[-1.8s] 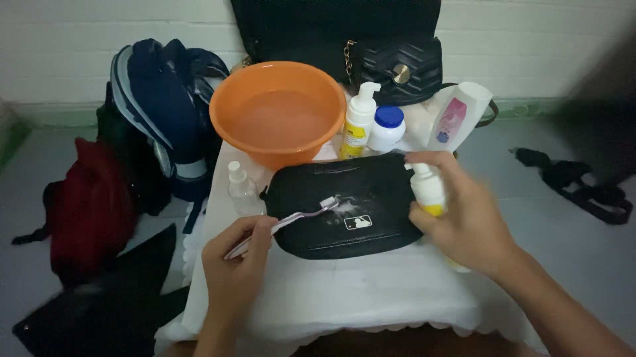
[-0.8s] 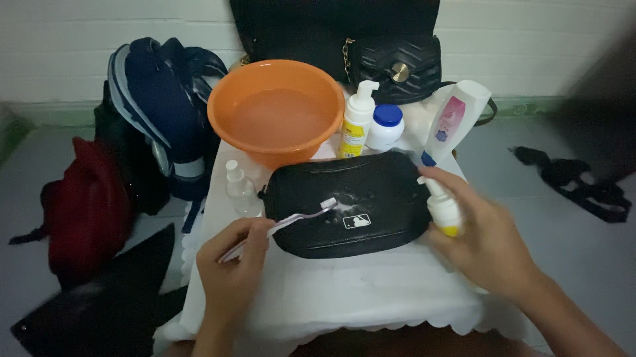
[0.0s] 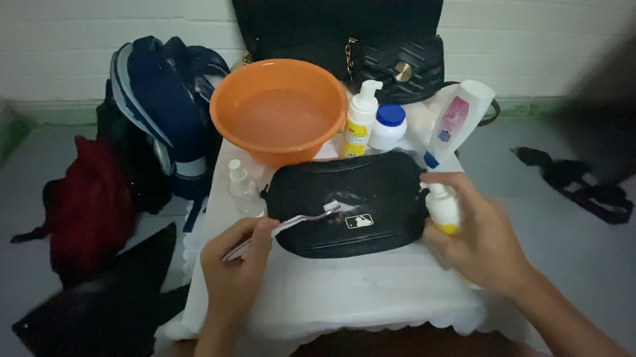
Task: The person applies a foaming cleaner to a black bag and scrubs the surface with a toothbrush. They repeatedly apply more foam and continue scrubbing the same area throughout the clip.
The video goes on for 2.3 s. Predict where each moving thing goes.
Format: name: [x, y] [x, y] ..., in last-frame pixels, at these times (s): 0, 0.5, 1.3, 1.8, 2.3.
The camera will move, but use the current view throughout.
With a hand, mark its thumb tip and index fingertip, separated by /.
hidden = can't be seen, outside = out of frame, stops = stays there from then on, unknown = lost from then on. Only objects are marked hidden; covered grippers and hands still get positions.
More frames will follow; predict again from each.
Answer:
pink and white toothbrush: [281, 226] [281, 226] [281, 226] [280, 225] [296, 215]
white foam pump bottle with yellow label: [451, 233] [453, 228] [458, 227] [453, 221] [452, 216]
left hand: [267, 225]/[275, 227] [266, 224]/[275, 226] [266, 224]/[275, 226] [267, 225]/[275, 226] [289, 234]/[268, 206]
right hand: [424, 229]/[424, 176] [429, 228]/[430, 171] [430, 219]/[432, 170] [428, 217]/[430, 165] [426, 210]/[432, 155]

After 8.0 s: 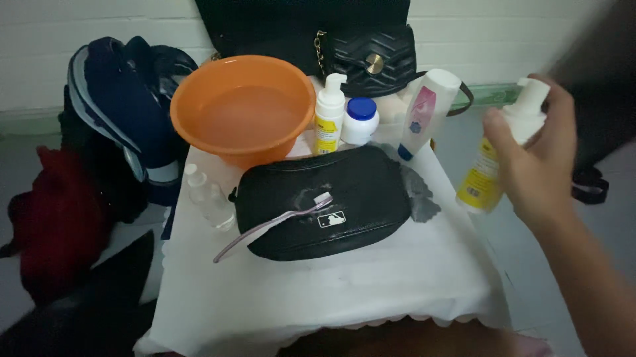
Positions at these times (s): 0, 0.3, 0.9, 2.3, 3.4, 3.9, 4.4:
pink and white toothbrush: [272, 223] [272, 223] [272, 223] [283, 233] [313, 241] [273, 264] [300, 233]
white foam pump bottle with yellow label: [501, 149] [471, 146] [446, 138] stops
right hand: [486, 122]/[527, 85] [462, 128]/[490, 100] [426, 147]/[477, 104] [394, 194]/[395, 165] [395, 194]/[393, 162] [397, 192]/[393, 162] [398, 190]/[393, 160]

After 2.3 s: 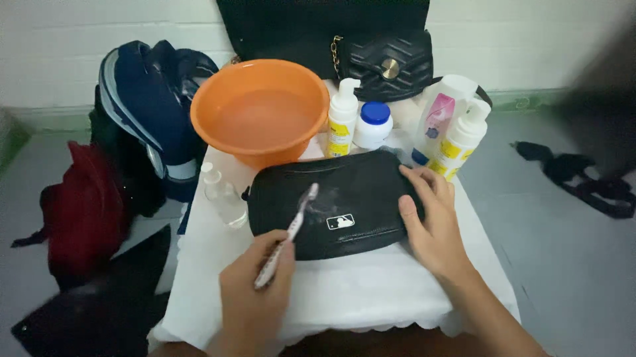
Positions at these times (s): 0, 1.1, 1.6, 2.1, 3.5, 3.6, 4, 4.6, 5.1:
pink and white toothbrush: [289, 234] [318, 243] [278, 263] [306, 234] [275, 250] [296, 234] [299, 236] [275, 262] [284, 242]
left hand: [286, 251]/[283, 241] [301, 264]/[301, 247] [286, 273]/[287, 258] [300, 253]/[299, 240] [285, 275]/[281, 260] [289, 247]/[288, 239] [288, 255]/[289, 244] [282, 282]/[287, 266] [282, 258]/[284, 244]

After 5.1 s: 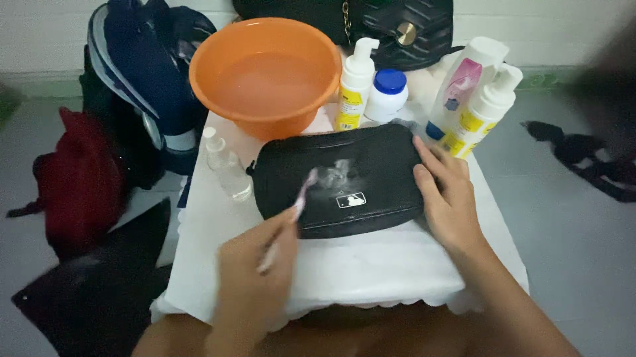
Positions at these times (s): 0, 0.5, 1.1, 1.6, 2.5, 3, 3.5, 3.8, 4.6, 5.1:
pink and white toothbrush: [291, 218] [323, 223] [285, 239] [291, 217] [320, 222] [275, 246] [295, 214] [276, 238] [280, 233] [327, 227]
left hand: [291, 234]/[292, 221] [314, 241]/[315, 225] [295, 245]/[299, 241] [291, 227]/[294, 228] [308, 229]/[314, 225] [281, 250]/[289, 242] [290, 224]/[292, 214] [282, 245]/[282, 241] [284, 253]/[283, 245] [313, 242]/[312, 225]

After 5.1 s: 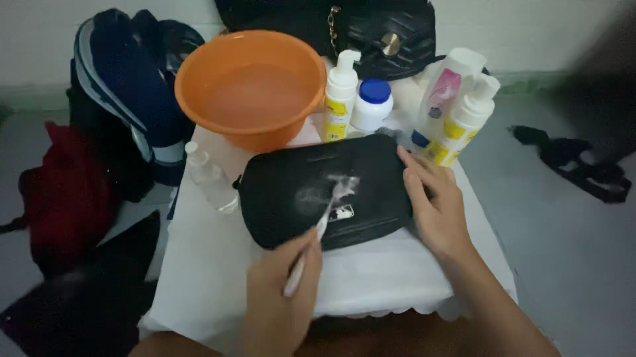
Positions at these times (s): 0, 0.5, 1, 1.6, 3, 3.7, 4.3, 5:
pink and white toothbrush: [317, 236] [287, 269] [277, 237] [274, 265] [262, 278] [274, 231] [254, 213] [246, 210]
left hand: [303, 252]/[302, 234] [288, 270]/[288, 255] [278, 248]/[281, 237] [283, 273]/[282, 254] [252, 286]/[258, 276] [268, 242]/[270, 227] [256, 226]/[258, 214] [250, 226]/[247, 211]

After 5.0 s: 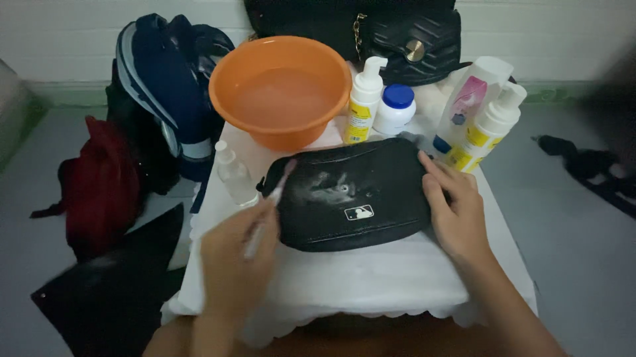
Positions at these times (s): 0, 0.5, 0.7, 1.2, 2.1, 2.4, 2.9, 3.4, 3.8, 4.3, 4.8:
pink and white toothbrush: [269, 207] [287, 234] [266, 215] [319, 221] [358, 262] [374, 235] [382, 258] [350, 266] [340, 268] [289, 266] [276, 246]
left hand: [272, 222]/[270, 208] [283, 241]/[282, 226] [268, 227]/[267, 215] [314, 241]/[314, 225] [361, 264]/[361, 243] [370, 251]/[369, 239] [383, 257]/[382, 240] [356, 267]/[353, 255] [340, 272]/[341, 257] [298, 279]/[301, 261] [286, 269]/[288, 251]

